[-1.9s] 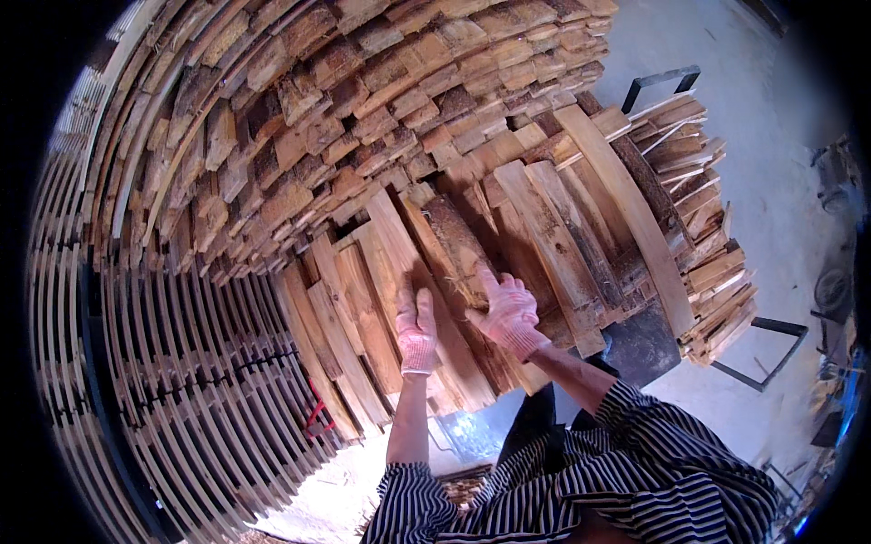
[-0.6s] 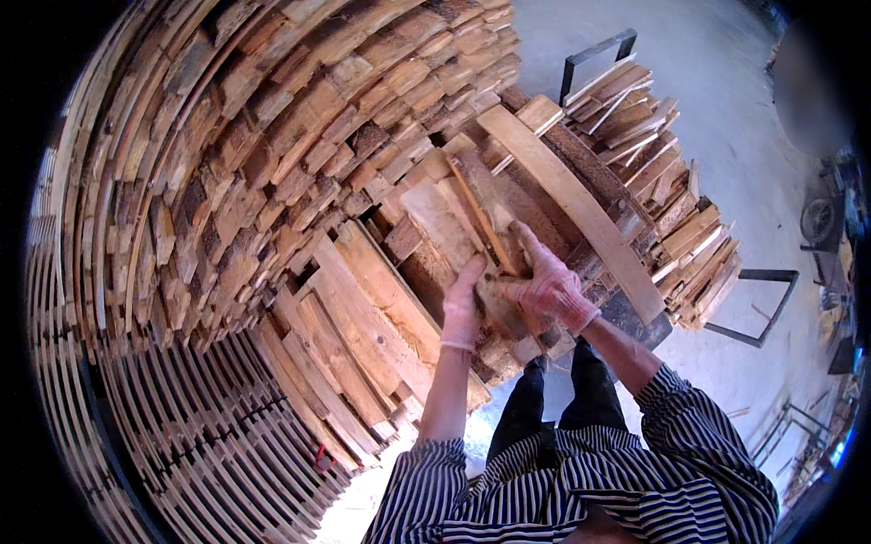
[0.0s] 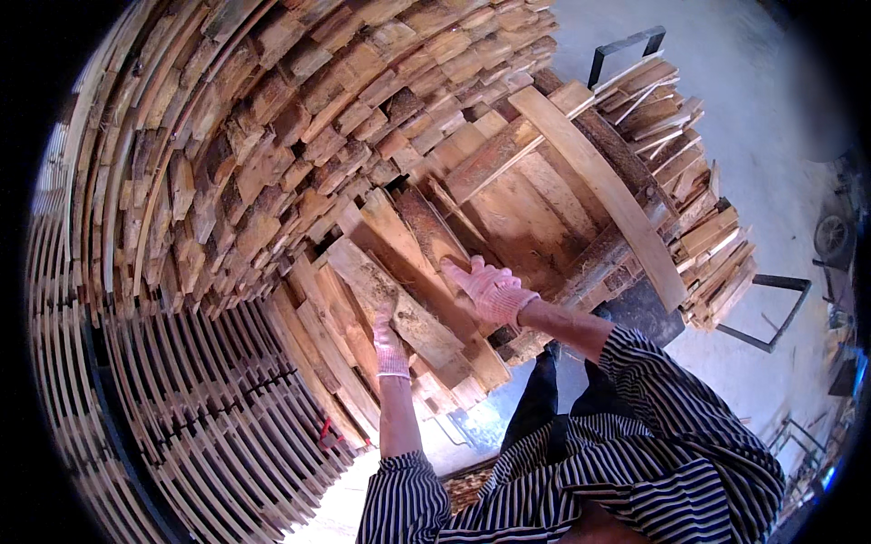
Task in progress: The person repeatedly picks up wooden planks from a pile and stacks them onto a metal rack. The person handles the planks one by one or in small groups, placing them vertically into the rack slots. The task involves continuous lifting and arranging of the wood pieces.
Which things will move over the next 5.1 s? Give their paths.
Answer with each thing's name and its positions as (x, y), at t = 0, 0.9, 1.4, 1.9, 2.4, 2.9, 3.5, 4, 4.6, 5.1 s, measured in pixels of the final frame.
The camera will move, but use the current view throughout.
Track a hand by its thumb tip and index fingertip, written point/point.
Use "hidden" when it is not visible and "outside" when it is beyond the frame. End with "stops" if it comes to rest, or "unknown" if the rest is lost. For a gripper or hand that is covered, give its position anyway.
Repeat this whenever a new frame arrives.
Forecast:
pale weathered plank: (397, 310) (409, 261) (476, 236) (459, 209) hidden hidden hidden hidden hidden hidden
dark bark-edged plank: (438, 245) (458, 249) (458, 249) hidden hidden hidden hidden hidden hidden hidden
left hand: (385, 301)/(394, 291) (411, 291)/(435, 273) (392, 285)/(414, 276) (460, 266)/(430, 234) (446, 265)/(414, 237) (544, 306)/(537, 287) (691, 325)/(679, 323) (689, 308)/(681, 295) (689, 299)/(684, 286) (697, 310)/(689, 295)
right hand: (464, 298)/(449, 268) (447, 321)/(458, 252) (473, 280)/(483, 241) (463, 256)/(466, 217) (582, 208)/(597, 168) (579, 207)/(594, 170) (717, 306)/(717, 309) (706, 305)/(705, 313) (706, 299)/(724, 309) (710, 301)/(726, 307)

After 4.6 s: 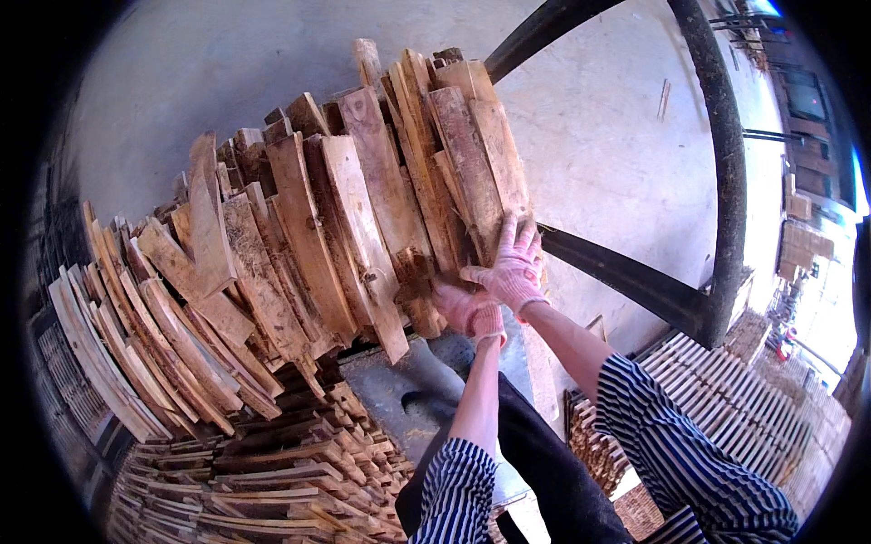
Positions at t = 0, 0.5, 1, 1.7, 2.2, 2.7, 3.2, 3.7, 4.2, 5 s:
bundle of narrow planks: (430, 170) (427, 176) (414, 470) hidden outside outside outside outside outside outside
left hand: (461, 281)/(432, 283) (489, 273)/(455, 271) (523, 505)/(518, 466) outside outside outside outside outside outside outside
right hand: (476, 274)/(518, 217) (483, 275)/(516, 210) (487, 363)/(437, 362) outside outside outside outside outside outside (454, 522)/(457, 478)

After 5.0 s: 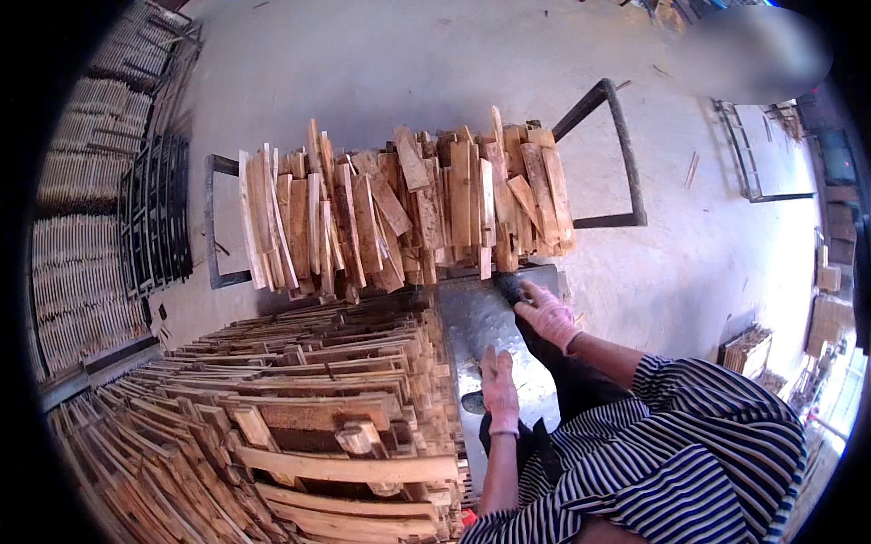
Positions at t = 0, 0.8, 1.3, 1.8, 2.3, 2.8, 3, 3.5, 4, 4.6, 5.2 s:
long pale plank: (347, 469) (347, 469) (347, 469) (347, 469) (347, 469) (347, 469) (347, 469) (347, 469) (347, 469) (347, 469) (323, 471)
bundle of wide planks: (465, 197) (468, 191) (491, 180) (485, 186) (493, 187) (433, 216) (326, 310) outside outside outside outside
left hand: (500, 354)/(484, 347) (452, 249)/(470, 250) (526, 223)/(544, 230) (482, 227)/(495, 233) (509, 263)/(494, 258) (506, 296)/(446, 291) (367, 391)/(320, 345) outside outside outside/(360, 540) outside/(358, 542)
right hand: (518, 309)/(523, 285) (470, 230)/(505, 213) (523, 195)/(534, 184) (511, 233)/(512, 232) (527, 254)/(517, 248) (526, 265)/(495, 253) (471, 355)/(414, 318) outside outside (353, 526)/(324, 512) (315, 468)/(278, 456)

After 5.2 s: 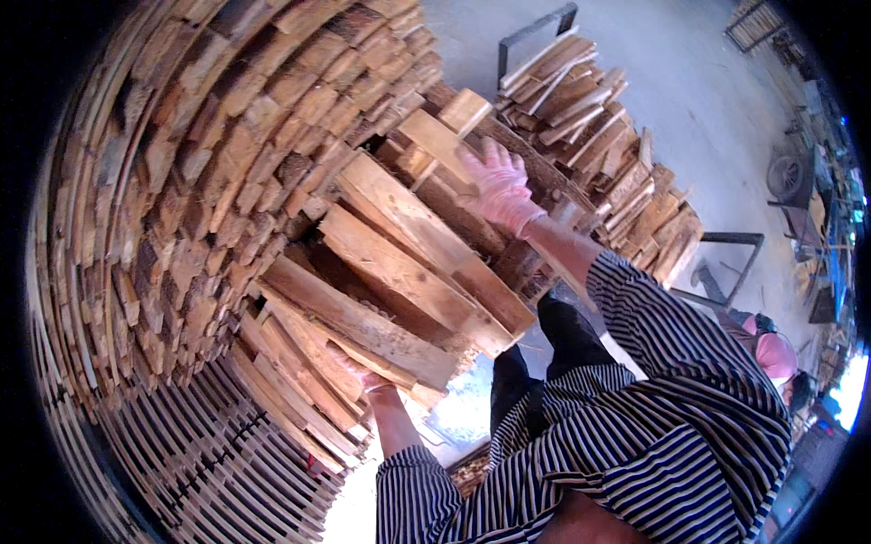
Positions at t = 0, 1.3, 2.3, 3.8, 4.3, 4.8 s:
long pale plank: (497, 197) (462, 216) (501, 166) (270, 292) stops
bundle of wide planks: (357, 324) (364, 324) (371, 366) (355, 323) (366, 301) (376, 302)
left hand: (327, 348)/(337, 315) (335, 354)/(345, 324) (357, 407)/(352, 372) (356, 352)/(376, 320) (358, 317)/(384, 284) (372, 317)/(394, 289)
right hand: (465, 194)/(460, 148) (407, 306)/(390, 263) (511, 187)/(512, 145) (399, 365)/(388, 317) (423, 304)/(432, 248) (420, 317)/(410, 258)

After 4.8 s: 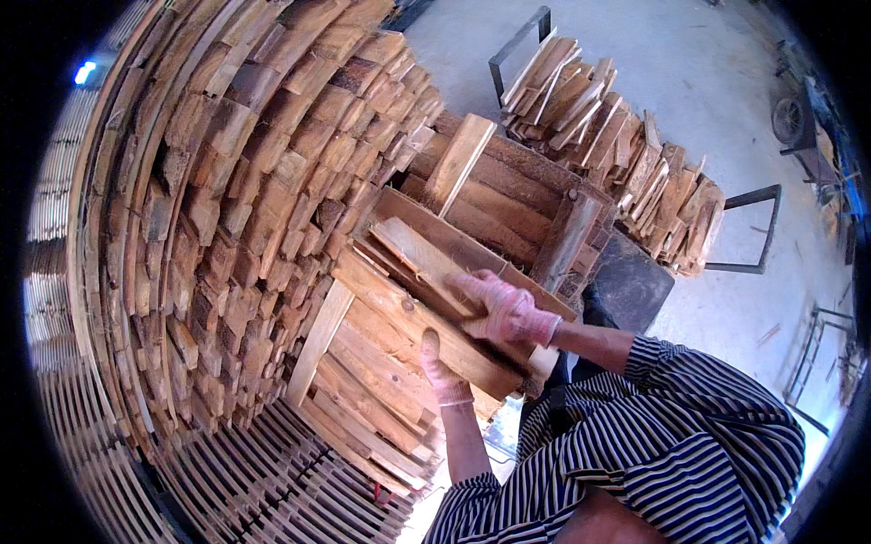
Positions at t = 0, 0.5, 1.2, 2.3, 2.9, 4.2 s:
bundle of wide planks: (425, 324) (431, 286) (467, 246) (483, 210) stops
left hand: (423, 336)/(440, 309) (426, 285)/(435, 279) (443, 266)/(467, 250) (399, 273)/(429, 264) (541, 214)/(521, 203) (583, 235)/(558, 204)
right hand: (467, 330)/(449, 277) (482, 240)/(468, 216) (494, 303)/(479, 243) (496, 226)/(500, 181) (563, 219)/(550, 214) (684, 337)/(700, 326)

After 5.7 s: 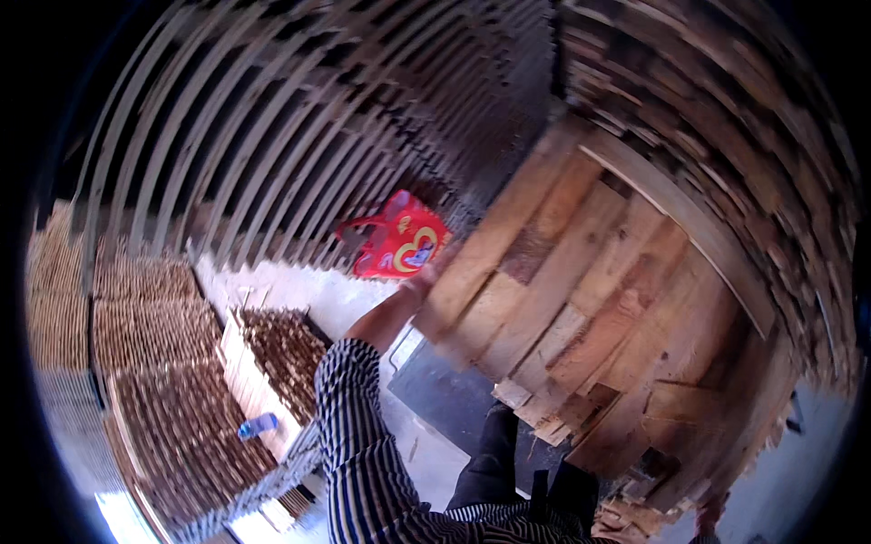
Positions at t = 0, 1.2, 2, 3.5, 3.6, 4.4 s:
left hand: (454, 258)/(452, 262) (611, 220)/(607, 187) (644, 235)/(644, 200) (708, 476)/(712, 453) (709, 478)/(711, 457) (743, 452)/(756, 438)
right hand: (711, 488)/(724, 479) (704, 505)/(719, 492) (741, 463)/(731, 462) (695, 483)/(706, 473) (693, 487)/(705, 476) (665, 514)/(671, 510)

